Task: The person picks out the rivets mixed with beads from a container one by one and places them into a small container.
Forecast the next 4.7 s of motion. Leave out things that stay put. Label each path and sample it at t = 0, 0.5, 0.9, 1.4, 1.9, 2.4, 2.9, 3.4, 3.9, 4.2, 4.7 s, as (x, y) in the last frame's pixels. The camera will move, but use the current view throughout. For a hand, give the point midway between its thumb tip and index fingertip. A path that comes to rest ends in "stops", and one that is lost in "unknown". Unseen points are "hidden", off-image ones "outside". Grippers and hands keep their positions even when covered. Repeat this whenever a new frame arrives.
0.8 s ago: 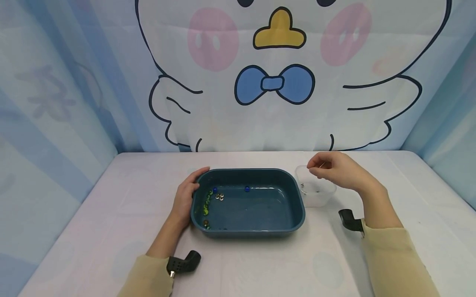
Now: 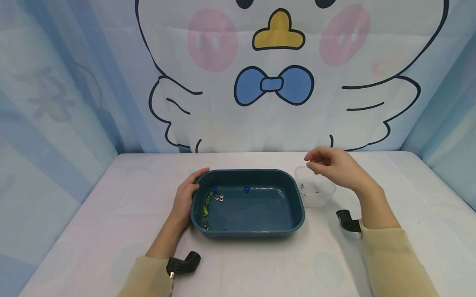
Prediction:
right hand: (307, 164) (301, 162) (293, 160) (286, 157) (270, 156) (259, 152) (247, 157) (239, 161) (234, 165) (230, 170) (227, 177)

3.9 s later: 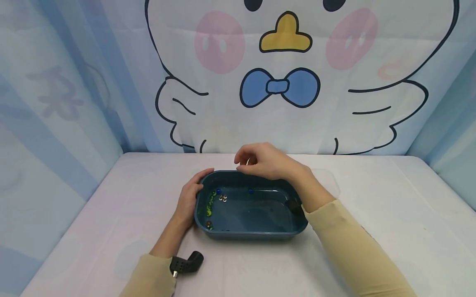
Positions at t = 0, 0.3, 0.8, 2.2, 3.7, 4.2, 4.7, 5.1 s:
right hand: (238, 166) (235, 171) (232, 179) (228, 195) (232, 206) (234, 206) (233, 205) (231, 203)

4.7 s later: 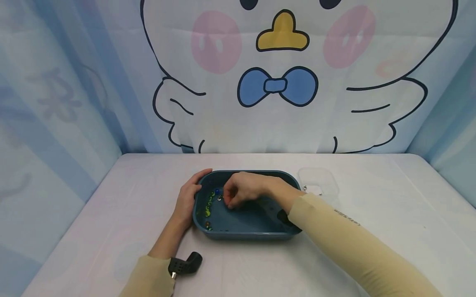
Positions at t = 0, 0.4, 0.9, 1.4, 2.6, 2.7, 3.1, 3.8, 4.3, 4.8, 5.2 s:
small metal rivet: (228, 206) (227, 204) (225, 201) (224, 195) (227, 174) (229, 172) (242, 168) (265, 165) (281, 166) (295, 169) (303, 172)
right hand: (231, 205) (230, 203) (230, 200) (228, 194) (230, 174) (232, 172) (245, 168) (268, 166) (284, 167) (296, 170) (305, 172)

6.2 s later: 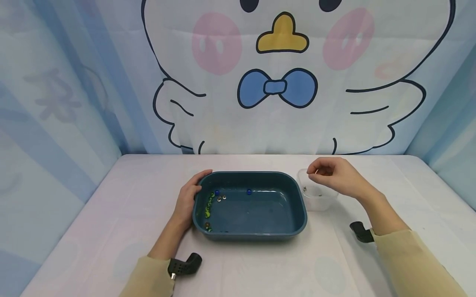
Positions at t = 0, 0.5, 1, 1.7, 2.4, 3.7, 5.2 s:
right hand: (310, 175) (309, 172) (305, 169) (291, 163) (269, 163) (247, 164) (228, 185)

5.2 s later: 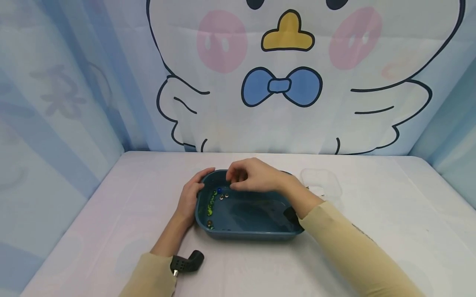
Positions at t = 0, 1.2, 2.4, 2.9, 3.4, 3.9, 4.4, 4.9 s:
right hand: (231, 184) (227, 190) (231, 201) (232, 203) (234, 203) (234, 199) (234, 197) (234, 190)

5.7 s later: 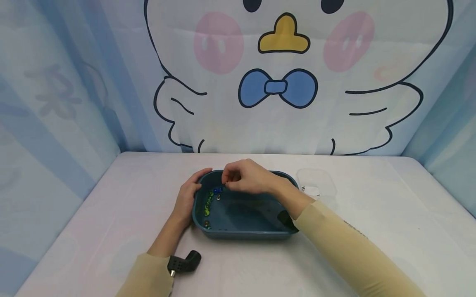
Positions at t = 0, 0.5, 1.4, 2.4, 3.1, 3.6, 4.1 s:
small metal rivet: (225, 185) (227, 180) (241, 164) (269, 161) (290, 163) (301, 167) (309, 172)
right hand: (228, 184) (230, 179) (243, 164) (271, 163) (291, 166) (303, 168) (310, 172)

